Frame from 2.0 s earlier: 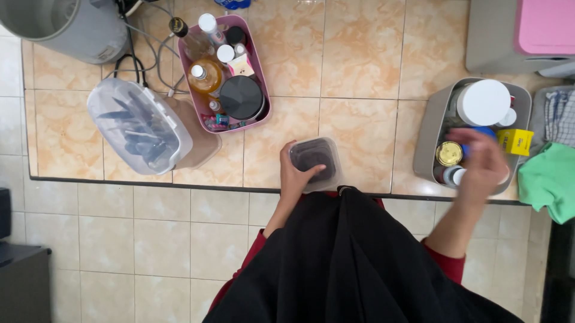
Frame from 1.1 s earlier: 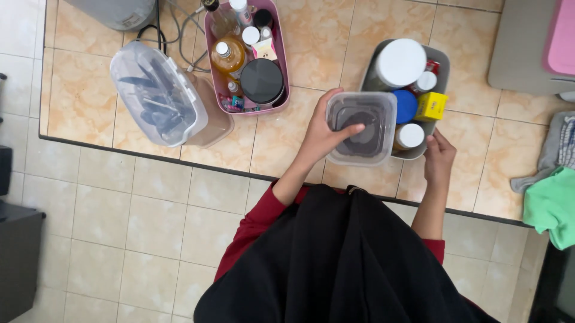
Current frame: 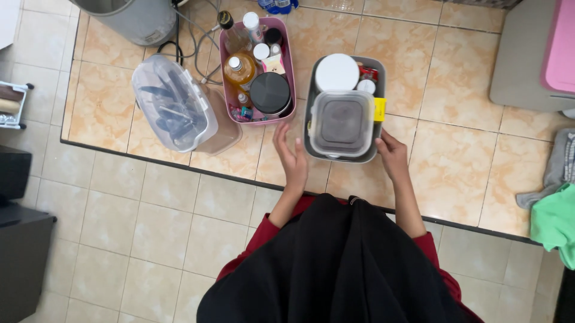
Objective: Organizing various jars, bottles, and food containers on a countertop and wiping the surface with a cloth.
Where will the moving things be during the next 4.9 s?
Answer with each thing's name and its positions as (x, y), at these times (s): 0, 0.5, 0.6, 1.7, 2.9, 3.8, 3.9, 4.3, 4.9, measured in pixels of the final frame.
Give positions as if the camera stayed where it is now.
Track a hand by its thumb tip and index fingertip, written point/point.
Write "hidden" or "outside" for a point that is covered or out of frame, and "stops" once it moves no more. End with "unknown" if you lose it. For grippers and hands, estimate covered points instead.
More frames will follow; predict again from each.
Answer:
clear square food container: (342, 123) (314, 102) stops
gray basket of jars: (347, 109) (327, 95) stops
gray box with pink lid: (541, 54) (541, 54) (541, 54) (434, 18) outside stops
white toaster: outside outside outside outside outside (490, 87) (457, 100) (423, 106) (422, 98)
folded checkered and gray towels: (562, 166) (562, 166) (562, 166) (562, 166) (562, 166) (562, 166) (562, 166) (562, 166) (496, 150)
left hand: (299, 138)/(287, 124) (272, 141)/(260, 125) (272, 140)/(258, 125) (348, 153)/(342, 147) (379, 147)/(369, 138) (365, 172)/(357, 168) (368, 174)/(360, 168) (436, 164)/(397, 133) (449, 155)/(413, 130)
right hand: (376, 138)/(379, 126) (492, 107)/(521, 87) (550, 109)/outside (451, 66)/(445, 64) outside (463, 139)/(542, 104) (440, 152)/(508, 112) (401, 164)/(476, 125) (500, 157)/(534, 142)

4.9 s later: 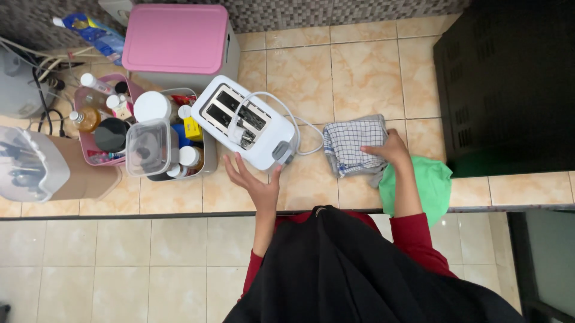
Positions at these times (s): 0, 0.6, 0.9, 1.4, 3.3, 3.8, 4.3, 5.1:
white toaster: (244, 124) (260, 120) stops
folded checkered and gray towels: (356, 145) (385, 142) (412, 169) (505, 132) hidden hidden hidden hidden
green cleaning cloth: (420, 188) (420, 188) (420, 188) (420, 188) (420, 188) (427, 179) (425, 172) (426, 40)
left hand: (282, 165)/(237, 153) (354, 172)/(319, 122) (366, 177)/(371, 138) (366, 138)/(371, 126) (349, 166)/(352, 157) (330, 161)/(330, 154) (337, 161)/(333, 152) (331, 166)/(329, 161)
right hand: (363, 150)/(389, 129) (382, 158)/(401, 133) (402, 185)/(408, 154) (464, 148)/(506, 130) (571, 183)/outside (425, 204)/(431, 185) (395, 185)/(410, 168) (403, 54)/(421, 32)

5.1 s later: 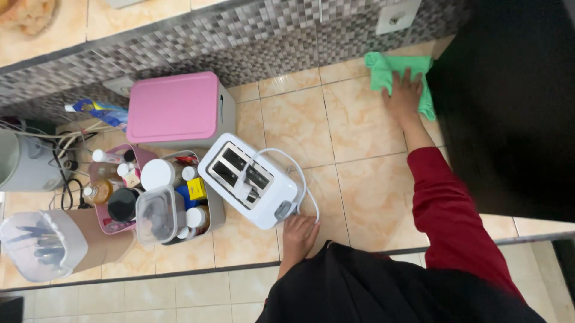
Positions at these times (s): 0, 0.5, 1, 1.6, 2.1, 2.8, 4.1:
white toaster: (249, 181) (249, 181) (249, 181) (249, 181) (248, 190) (261, 174) (419, 84)
green cleaning cloth: (402, 79) (398, 55) (331, 91) (476, 298) (424, 189) (412, 285) (425, 240)
left hand: (317, 225)/(314, 220) (317, 224)/(313, 220) (314, 225)/(311, 220) (275, 235)/(262, 229) (280, 232)/(230, 219) (290, 220)/(247, 191) (419, 125)/(405, 80)
right hand: (381, 93)/(395, 71) (389, 59)/(411, 44) (318, 101)/(313, 85) (464, 295)/(480, 288) (404, 176)/(411, 158) (413, 295)/(411, 279) (419, 252)/(423, 238)

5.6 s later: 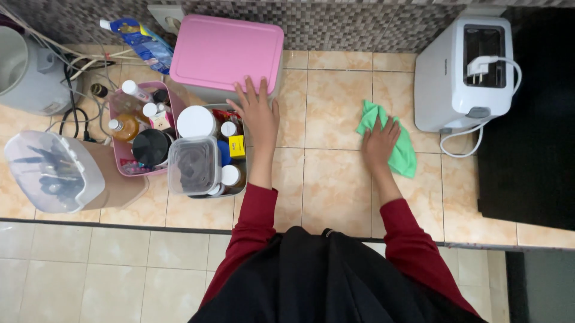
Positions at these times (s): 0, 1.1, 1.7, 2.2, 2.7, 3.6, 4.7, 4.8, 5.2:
gray box with pink lid: (227, 58) (227, 58) (227, 58) (227, 58) (227, 58) (239, 70) (402, 105) (408, 103) (416, 90)
green cleaning cloth: (388, 137) (351, 70) (324, 58) (335, 67) (330, 106) (433, 291) (402, 232) (402, 235) (405, 236)
left hand: (275, 101)/(264, 78) (274, 91)/(262, 73) (272, 92)/(261, 75) (273, 92)/(262, 75) (270, 89)/(260, 73) (291, 88)/(267, 69) (371, 157)/(391, 138) (374, 153)/(396, 134) (380, 135)/(405, 111)
right hand: (368, 129)/(381, 116) (325, 73)/(330, 58) (302, 63)/(295, 50) (317, 69)/(309, 59) (309, 121)/(299, 107) (434, 289)/(439, 291) (392, 225)/(402, 217) stops

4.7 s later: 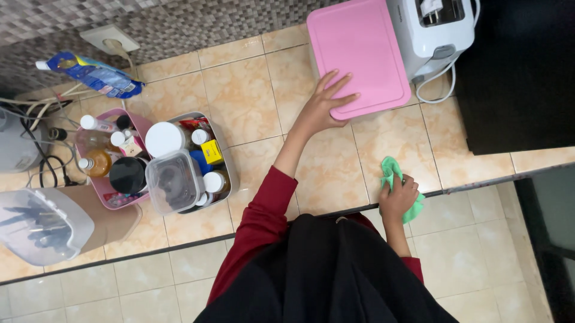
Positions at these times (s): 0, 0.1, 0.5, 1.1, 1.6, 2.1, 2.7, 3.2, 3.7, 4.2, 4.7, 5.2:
clear square food container: (173, 181) (173, 181) (173, 181) (173, 181) (173, 181) (169, 183) (150, 228) (152, 218) (160, 209) (165, 228) (182, 236) (186, 237)
gray basket of jars: (194, 163) (194, 163) (194, 163) (194, 163) (188, 163) (188, 165) (179, 201) (182, 194) (195, 191) (196, 211) (211, 215) (210, 215)
gray box with pink lid: (358, 58) (363, 54) (369, 38) (258, 85) stops
green cleaning cloth: (399, 187) (399, 189) (403, 190) (399, 192) (318, 198) (377, 174) (260, 212) (331, 186) (259, 211) (307, 159) (282, 74) (240, 89)
left hand: (346, 122)/(359, 96) (347, 116)/(362, 91) (349, 96)/(366, 64) (257, 183)/(239, 187) (203, 198)/(180, 213) (202, 200)/(170, 212) (188, 255)/(148, 255) (183, 251)/(144, 248) (180, 247)/(147, 236) (184, 265)/(152, 251) (200, 257)/(175, 252) (205, 261)/(185, 257)
right hand: (387, 183)/(394, 172) (387, 183)/(394, 173) (391, 184)/(398, 174) (389, 183)/(396, 177) (292, 212)/(282, 192) (354, 169)/(360, 152) (238, 237)/(227, 228) (340, 191)/(338, 185) (241, 243)/(233, 231) (278, 157)/(287, 140) (254, 74)/(263, 56) (220, 104)/(214, 89)

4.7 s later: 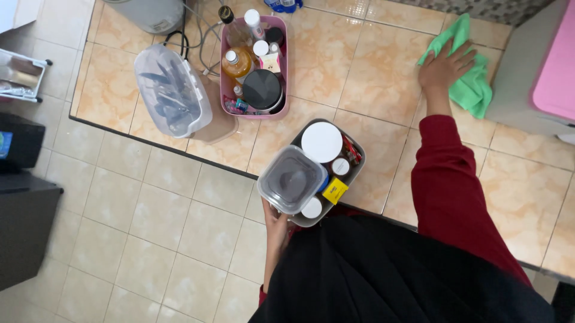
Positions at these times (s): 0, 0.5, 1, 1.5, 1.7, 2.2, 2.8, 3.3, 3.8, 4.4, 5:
clear square food container: (291, 179) (296, 180) (247, 201) (249, 203) (257, 203) (260, 202) (273, 185) (278, 190) (277, 169) (398, 77) (465, 34)
gray basket of jars: (317, 172) (317, 171) (281, 172) (277, 178) (284, 178) (294, 177) (304, 171) (310, 176) (312, 155) (418, 84) (473, 33)
green cleaning cloth: (460, 67) (409, 61) (421, 107) (434, 158) (440, 153) (441, 133) (443, 110) (368, 21) (289, 102) (426, 196) (436, 201)
left hand: (290, 206)/(266, 187) (292, 211)/(272, 196) (259, 226)/(254, 216) (263, 225)/(251, 214) (267, 223)/(255, 211) (266, 222)/(257, 210) (279, 210)/(264, 195) (284, 217)/(271, 207) (281, 197)/(271, 185) (377, 123)/(346, 99) (450, 102)/(406, 86)
right hand: (430, 51)/(453, 36) (376, 66)/(380, 46) (295, 174)/(291, 162) (444, 156)/(430, 150) (421, 160)/(442, 139) (310, 170)/(314, 144) (419, 105)/(441, 93) (344, 23)/(363, 3) (311, 123)/(301, 107) (400, 199)/(401, 182) (413, 201)/(415, 185)

